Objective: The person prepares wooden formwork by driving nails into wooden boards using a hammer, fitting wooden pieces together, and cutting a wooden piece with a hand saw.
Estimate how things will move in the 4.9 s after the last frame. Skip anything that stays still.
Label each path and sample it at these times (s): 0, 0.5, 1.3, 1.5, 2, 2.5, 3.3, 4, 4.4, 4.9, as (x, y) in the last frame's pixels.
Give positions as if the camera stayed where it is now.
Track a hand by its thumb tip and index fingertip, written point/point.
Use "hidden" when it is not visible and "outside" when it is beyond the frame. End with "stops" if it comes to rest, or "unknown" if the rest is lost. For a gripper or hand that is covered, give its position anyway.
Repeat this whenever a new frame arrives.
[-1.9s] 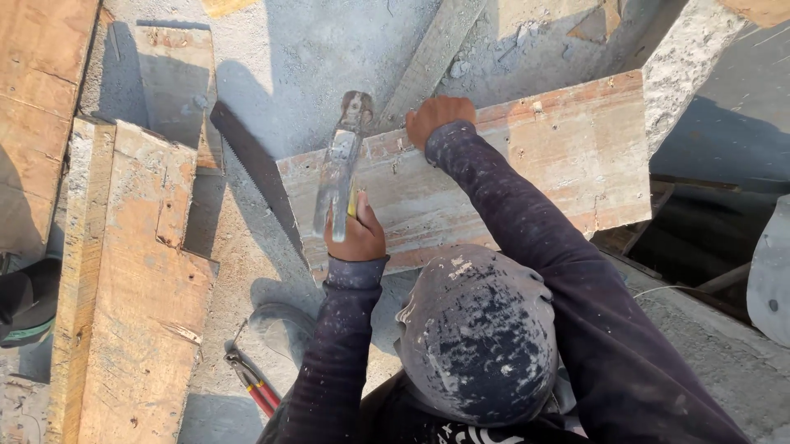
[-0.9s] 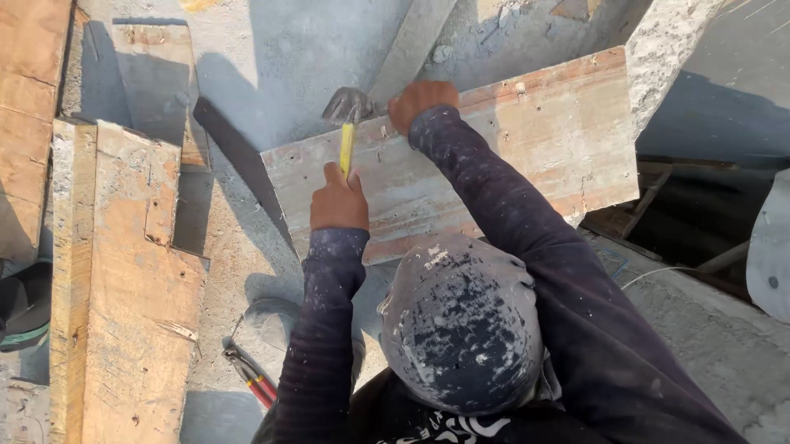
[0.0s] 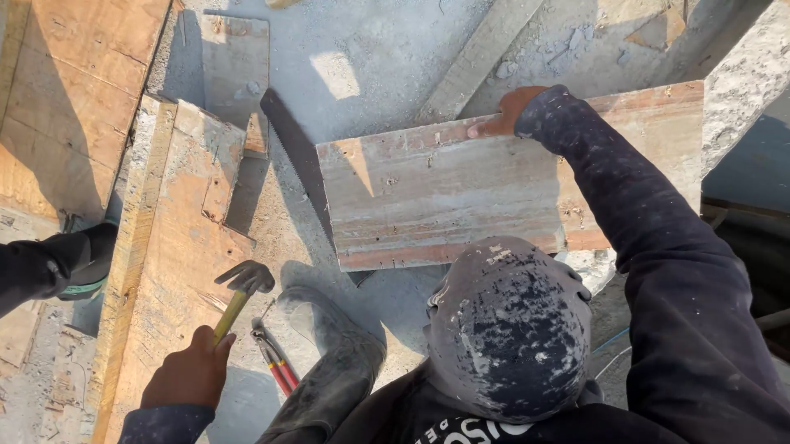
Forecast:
claw hammer with yellow handle: (230, 316) (230, 310) (402, 127) (398, 118) (396, 130) (378, 123) (251, 159) (391, 145) (290, 131) (363, 129)
weathered plywood board with batten: (509, 183) (517, 197) (493, 187) (494, 179) (492, 180) (488, 184) (480, 185) (491, 181) (483, 190) (484, 197)
left hand: (232, 337)/(209, 346) (230, 334)/(208, 342) (398, 147)/(382, 149) (396, 139)/(380, 139) (393, 156)/(376, 161) (378, 138)/(361, 141) (301, 169)/(296, 143) (387, 169)/(373, 168) (325, 149)/(320, 150) (365, 161)/(355, 168)
right hand: (474, 133)/(514, 121) (469, 152)/(518, 151) (453, 150)/(493, 145) (449, 148)/(494, 145) (451, 148)/(496, 151) (451, 148)/(497, 148) (448, 147)/(491, 150) (444, 147)/(489, 152) (442, 150)/(486, 156) (442, 152)/(483, 161)

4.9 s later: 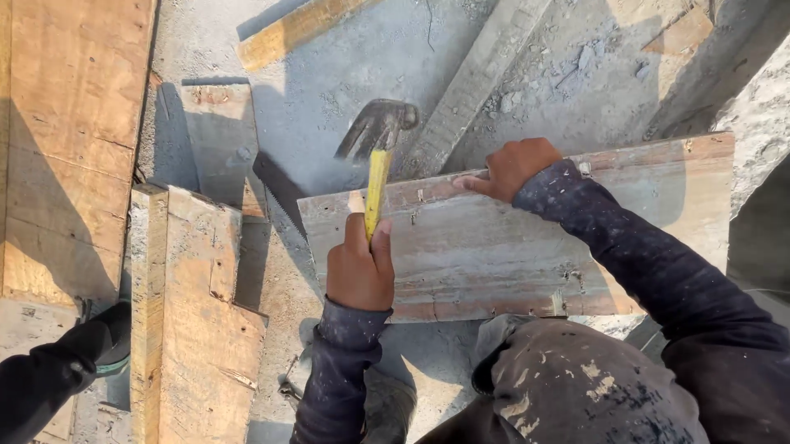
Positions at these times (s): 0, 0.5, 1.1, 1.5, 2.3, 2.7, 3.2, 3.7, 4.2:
claw hammer with yellow handle: (375, 187) (367, 179) (385, 165) (173, 302) (392, 258) (378, 250) (400, 255) (401, 246) (399, 243)
weathered plywood board with batten: (518, 234) (514, 229) (520, 211) (528, 238) (538, 133) (527, 148) (536, 164) stops
left hand: (386, 229)/(373, 233) (375, 218)/(361, 223) (395, 204)/(375, 208) (224, 338)/(243, 341) (407, 279)/(403, 286) (382, 251)/(388, 265) (400, 259)/(407, 278) (409, 252)/(409, 266) (406, 262)/(393, 265)
right hand: (463, 184)/(507, 182) (463, 184)/(503, 177) (459, 187)/(509, 169) (572, 270)/(653, 208) (509, 211)/(529, 184) (508, 198)/(507, 151) (516, 199)/(503, 166) (524, 189)/(510, 163) (526, 191)/(511, 165)

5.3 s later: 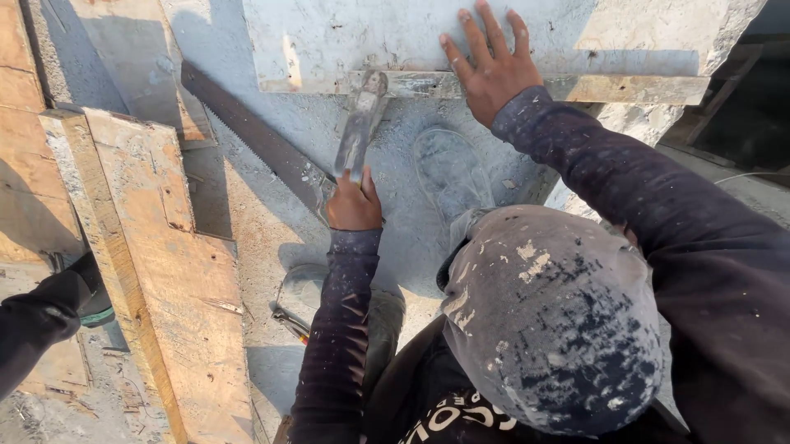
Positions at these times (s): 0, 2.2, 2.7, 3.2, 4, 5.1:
claw hammer with yellow handle: (357, 148) (139, 359) (133, 339) outside (380, 353) (358, 365)
weathered plywood board with batten: (481, 35) (447, 29) (461, 29) (415, 29) (361, 102) (361, 102)
left hand: (367, 165)/(348, 165) (282, 329)/(268, 335) (270, 311)/(255, 314) outside (390, 353)/(384, 354) (270, 426)/(274, 390)
right hand: (476, 65)/(455, 35) outside outside outside outside outside

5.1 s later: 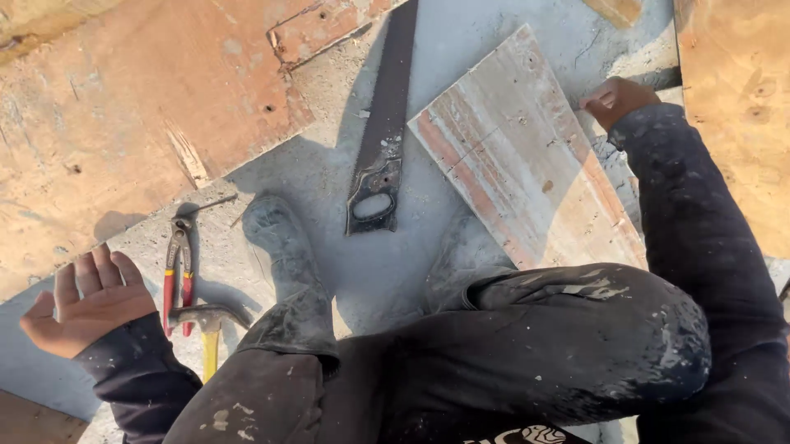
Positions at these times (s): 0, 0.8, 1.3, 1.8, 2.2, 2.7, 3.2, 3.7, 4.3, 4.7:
weathered plywood board with batten: (543, 179) (543, 179) (543, 179) (543, 179) (593, 203) (661, 200) (596, 179) stops
short wooden stick: (614, 10) (550, 45) (493, 76) (308, 139) (310, 153) (283, 104) (468, 131) (473, 129) (475, 143) (471, 141)
left hand: (39, 295)/(68, 255) (189, 231)/(170, 237) (214, 211)/(183, 211) (277, 208)/(246, 200) (263, 217)/(240, 204) (246, 180)/(217, 147) (429, 125)/(456, 100) (425, 106)/(448, 95) (427, 111)/(449, 102) (435, 117)/(455, 105)

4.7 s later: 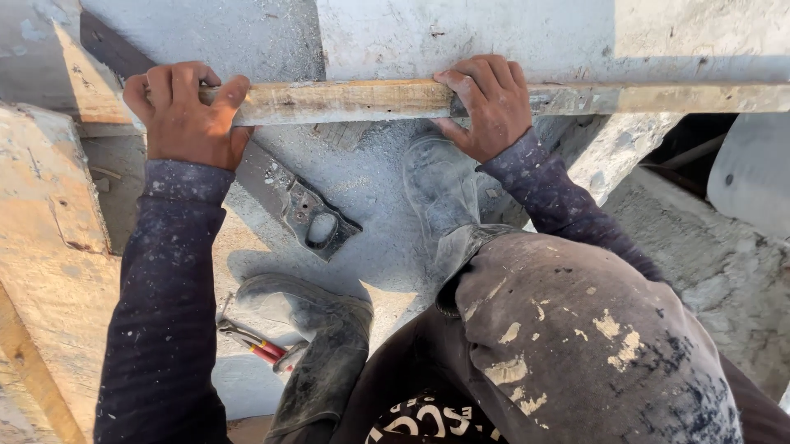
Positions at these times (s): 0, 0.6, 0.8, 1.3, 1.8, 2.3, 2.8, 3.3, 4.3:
short wooden stick: (309, 102) (343, 53) (341, 47) (333, 52) (183, 58) (198, 77) (195, 121) (232, 125) (588, 40)
left hand: (249, 126)/(243, 98) (297, 42)/(291, 10) (300, 66)/(285, 17) (306, 79)/(267, 31) (226, 134)/(189, 91) (296, 170)/(311, 104) (329, 199)/(312, 117) (349, 198)/(297, 163) (384, 143)/(366, 123)
right hand: (440, 119)/(445, 76) (415, 88)/(417, 48) (420, 80)/(421, 40) (421, 75)/(423, 37) (365, 128)/(394, 24) (313, 169)/(285, 115) (328, 161)/(281, 118) (340, 154)/(322, 146) (613, 62)/(543, 72)

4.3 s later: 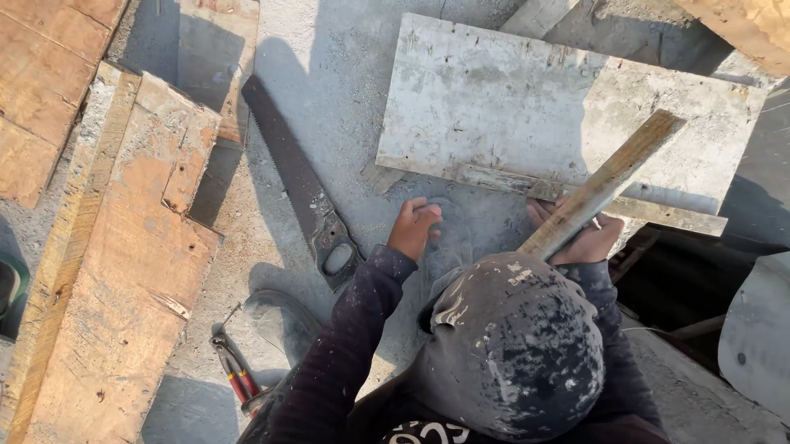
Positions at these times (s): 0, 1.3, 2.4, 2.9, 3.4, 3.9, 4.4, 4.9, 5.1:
short wooden stick: (595, 195) (476, 156) (451, 156) (447, 142) (445, 132) (433, 125) stops
hand saw: (302, 187) (320, 178) (437, 168) (425, 163) (411, 155) (409, 158) (413, 162) (405, 170) (404, 178)
left hand: (435, 209)/(426, 198) (377, 270)/(353, 248) (405, 272)/(400, 268) (399, 263)/(392, 261) (397, 257)/(392, 257) (405, 246)/(398, 247) (404, 254)/(398, 253) (415, 255)/(408, 254) (416, 261)/(409, 259)
right hand: (611, 215)/(561, 206) (485, 146)/(488, 166) (444, 151)/(467, 169) (444, 138)/(479, 123) (431, 134)/(459, 111) (437, 120)/(449, 118) (444, 121)/(450, 121) (431, 130)/(450, 121) (430, 127)/(451, 119)

